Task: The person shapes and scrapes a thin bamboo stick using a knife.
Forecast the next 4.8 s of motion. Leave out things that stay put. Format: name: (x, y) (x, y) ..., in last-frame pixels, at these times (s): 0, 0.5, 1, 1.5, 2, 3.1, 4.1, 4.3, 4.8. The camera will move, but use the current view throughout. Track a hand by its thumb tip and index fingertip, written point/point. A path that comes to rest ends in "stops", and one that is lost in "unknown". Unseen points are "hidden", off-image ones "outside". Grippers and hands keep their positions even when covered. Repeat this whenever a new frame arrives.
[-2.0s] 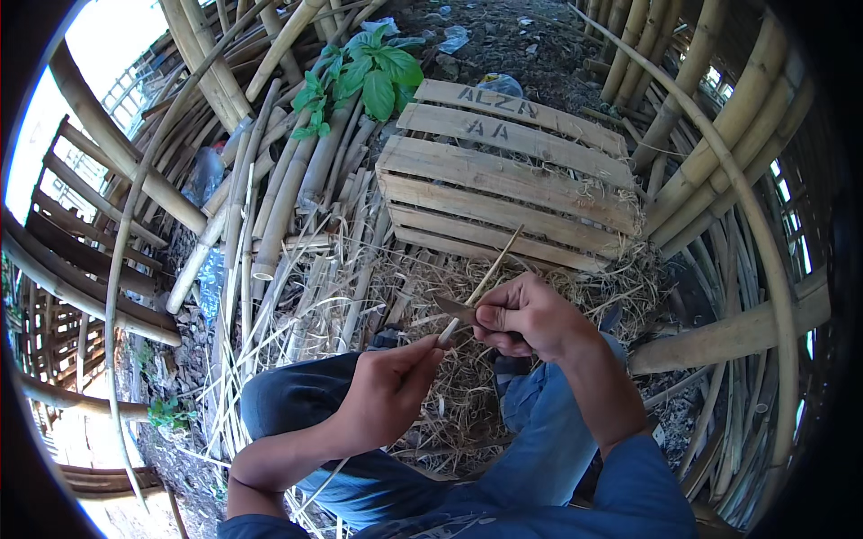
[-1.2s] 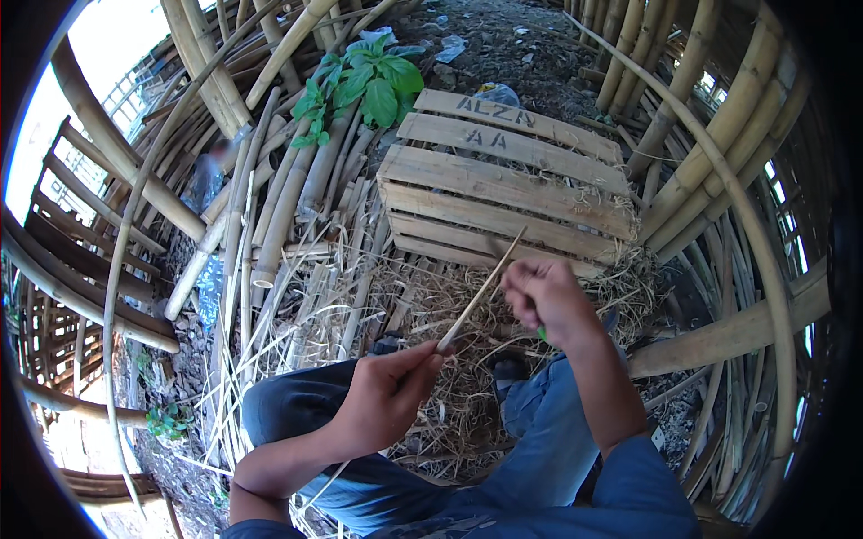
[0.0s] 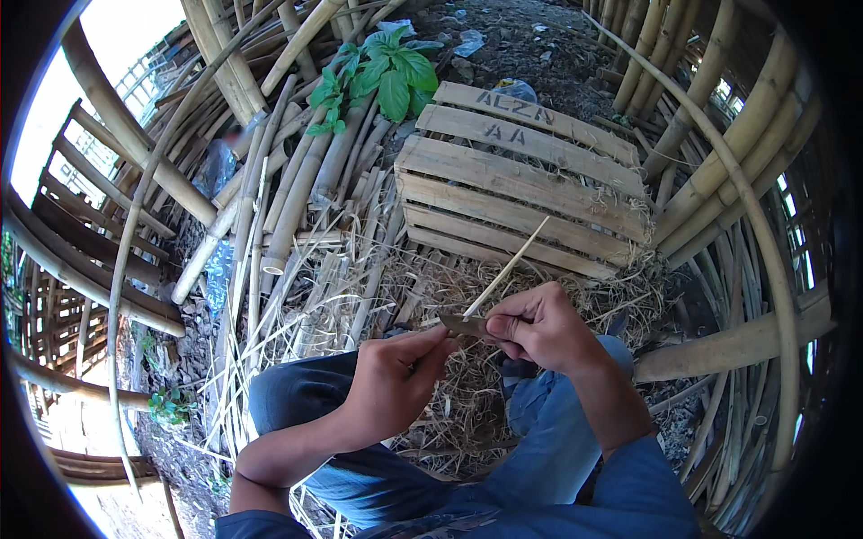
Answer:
thin bamboo stick: (467, 315) (449, 327) (463, 330) (451, 333) (441, 328) (449, 330) (442, 343) (452, 330) (439, 350)
knife with green handle: (477, 329) (497, 314) (463, 345) (495, 311) (459, 323) (449, 346) (455, 340) (457, 342) (497, 289)
left hand: (450, 350)/(452, 338) (444, 347)/(448, 334) (448, 357)/(458, 356) (441, 356)/(447, 347) (437, 342)/(447, 348) (433, 353)/(443, 364) (434, 359)/(438, 360) (437, 358)/(439, 358) (433, 362)/(432, 368)
right hand: (490, 325)/(483, 332) (505, 308)/(498, 313) (474, 344)/(471, 357) (508, 299)/(504, 316) (469, 319)/(464, 340) (456, 344)/(453, 359) (468, 322)/(468, 341) (461, 337)/(463, 356) (493, 283)/(493, 307)

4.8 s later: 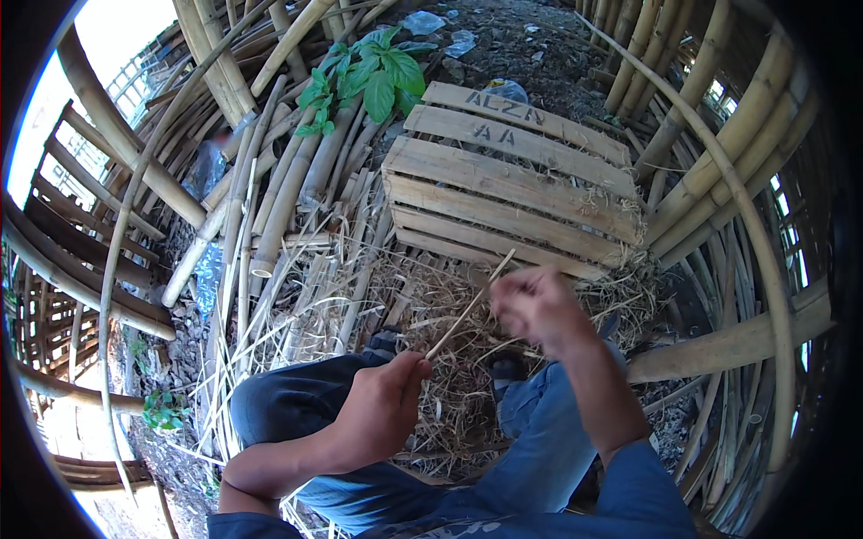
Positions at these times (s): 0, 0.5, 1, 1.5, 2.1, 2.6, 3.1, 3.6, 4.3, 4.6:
thin bamboo stick: (431, 354) (435, 343) (426, 346) (452, 319) (437, 324) (438, 343) (428, 339) (421, 341) (424, 343) (435, 335)
knife with green handle: (494, 291) (480, 308) (564, 240) (454, 330) (468, 314) (522, 243) (473, 288) (473, 289) (510, 251) (548, 243)
left hand: (425, 367)/(425, 373) (432, 360)/(428, 362) (421, 361)/(417, 371) (437, 348)/(434, 357) (436, 342)/(428, 360) (430, 355)/(425, 374) (427, 356)/(416, 368) (424, 355)/(413, 367) (422, 362)/(412, 372) (428, 353)/(432, 356)
right hand: (489, 285)/(489, 309) (485, 299)/(488, 321) (571, 235)/(557, 266) (447, 341)/(467, 337) (464, 312)/(489, 310) (507, 258)/(524, 269) (475, 294)/(494, 302) (470, 294)/(487, 309) (497, 265)/(509, 281) (550, 234)/(540, 256)

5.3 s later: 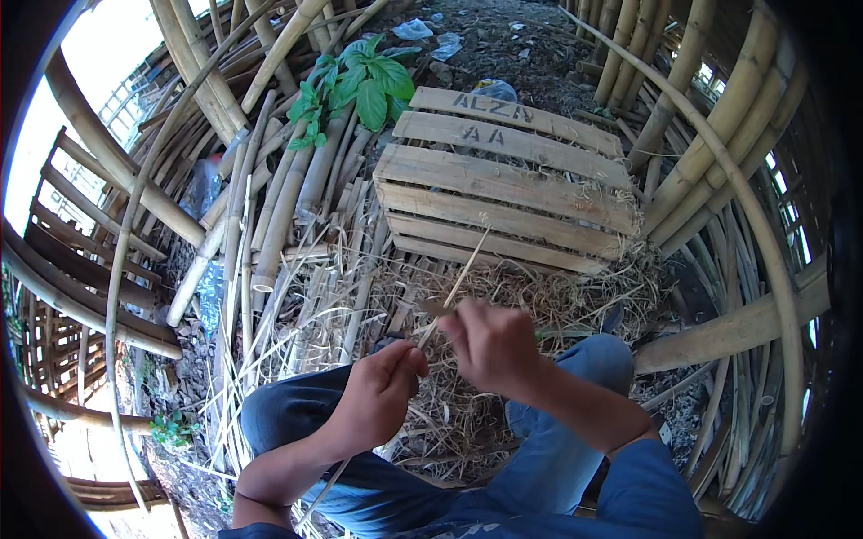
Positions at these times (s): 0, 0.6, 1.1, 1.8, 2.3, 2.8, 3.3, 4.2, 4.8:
knife with green handle: (444, 311) (473, 281) (458, 305) (445, 313) (533, 209) (457, 298) (486, 255) stops
left hand: (418, 355)/(423, 375) (422, 357)/(425, 384) (409, 330)/(430, 350) (417, 332)/(421, 360) (418, 351)/(423, 377) (415, 349)/(418, 377) (413, 362)/(412, 380) (412, 365)/(408, 371) (409, 367)/(407, 373)
right hand: (453, 308)/(473, 319) (469, 286)/(485, 295) (460, 313)/(478, 319) (438, 319)/(469, 319) (525, 224)/(538, 246) (456, 299)/(479, 306) (483, 262)/(502, 279) (486, 262)/(504, 277) (485, 263)/(500, 283)

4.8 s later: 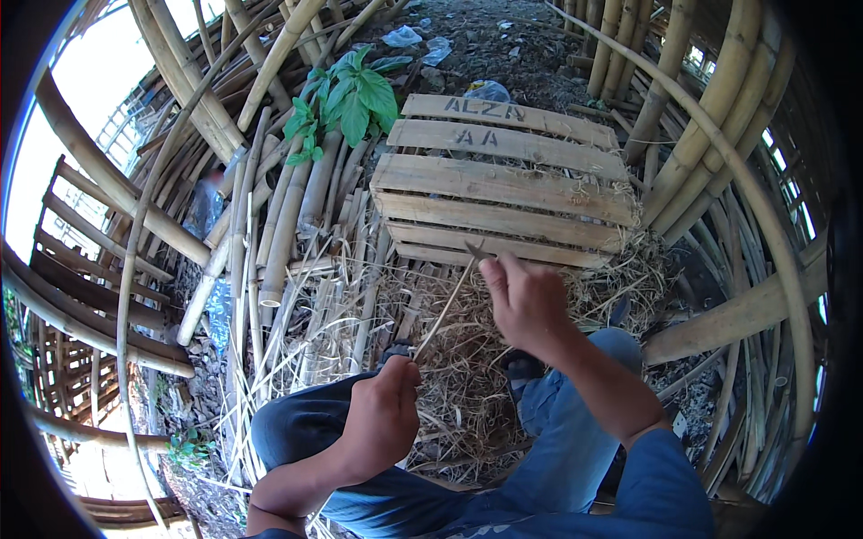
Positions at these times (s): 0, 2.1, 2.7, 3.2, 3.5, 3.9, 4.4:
knife with green handle: (484, 257) (474, 275) (504, 254) (448, 314) (475, 270) (482, 260) (515, 227)
left hand: (413, 374)/(412, 380) (413, 369)/(417, 389) (412, 358)/(430, 378) (413, 361)/(430, 388) stops
right hand: (482, 267)/(499, 286) (473, 284)/(491, 297) (500, 263)/(500, 281) (451, 312)/(475, 316) (466, 285)/(488, 290) (476, 272)/(495, 282) (511, 236)/(513, 265)

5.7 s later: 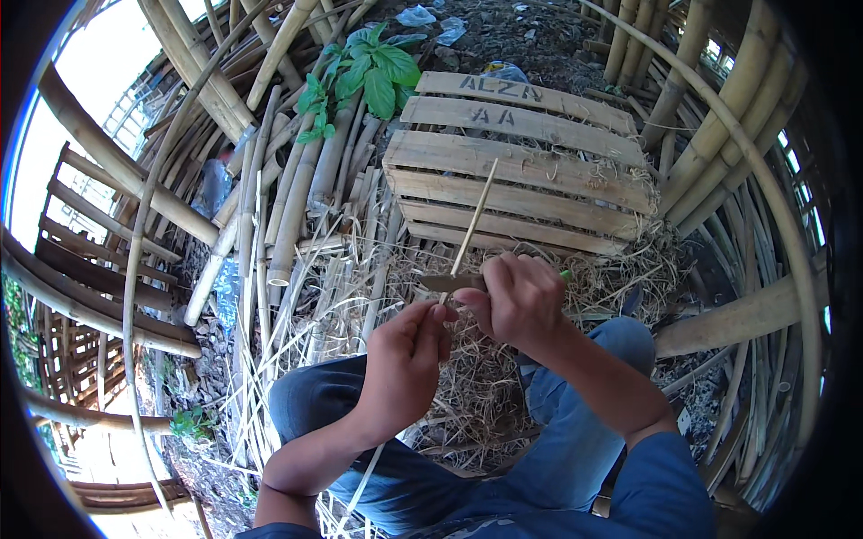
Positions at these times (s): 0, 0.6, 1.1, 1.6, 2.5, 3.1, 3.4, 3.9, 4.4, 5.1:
thin bamboo stick: (442, 299) (442, 320) (434, 325) (406, 311) (472, 291) (464, 272) (478, 255) (507, 284) (527, 317) (499, 299)
knife with green handle: (469, 283) (501, 223) (508, 210) (569, 214) (526, 254) (537, 254) (529, 227) (558, 221) (621, 187) (533, 268)
left hand: (442, 311)/(454, 321) (436, 330)/(451, 341) (429, 334)/(441, 343) (408, 319)/(425, 332) (501, 287)/(505, 309) (504, 274)/(506, 293) (508, 250)/(514, 272) (492, 236)/(537, 286) (513, 348)/(528, 357) (499, 321)/(506, 315)
right hand: (457, 292)/(496, 289) (488, 246)/(513, 253) (496, 225)/(519, 238) (573, 176)/(552, 203) (555, 193)/(552, 222) (576, 206)/(574, 242) (554, 213)/(532, 231) (531, 208)/(524, 222) (611, 171)/(588, 190) (514, 283)/(544, 283)

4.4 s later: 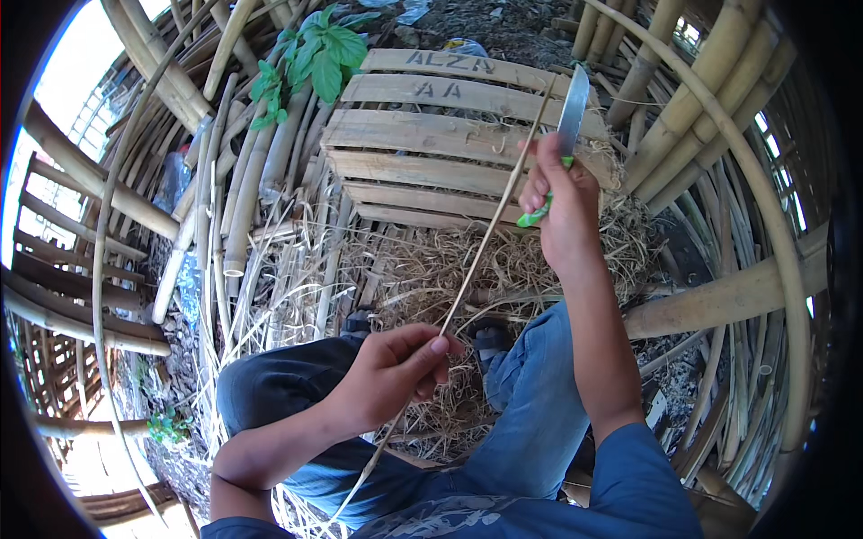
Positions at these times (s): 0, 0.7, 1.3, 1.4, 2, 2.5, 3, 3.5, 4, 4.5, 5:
thin bamboo stick: (456, 305) (420, 285) (410, 288) (411, 291) (419, 296) (422, 292) (429, 291) (408, 279) (412, 285) (410, 281) (418, 303)
knife with green handle: (562, 156) (458, 250) (454, 253) (472, 231) (512, 160) (562, 150) (498, 212) (433, 260) (445, 266) (448, 261) (562, 158)
left hand: (440, 338)/(459, 348) (418, 310)/(430, 303) (410, 317)/(422, 303) (411, 319)/(425, 306) (412, 331)/(420, 318) (416, 325)/(418, 312) (430, 309)/(432, 302) (400, 303)/(420, 290) (401, 315)/(411, 296) (399, 309)/(409, 291) (402, 330)/(414, 316)
right hand: (549, 139)/(524, 161) (433, 267)/(473, 266) (450, 246)/(479, 252) (470, 217)/(494, 232) (494, 188)/(511, 208) (568, 151)/(550, 182) (468, 208)/(471, 226) (447, 268)/(441, 284) (448, 273)/(448, 293) (448, 262)/(451, 279) (552, 167)/(544, 181)

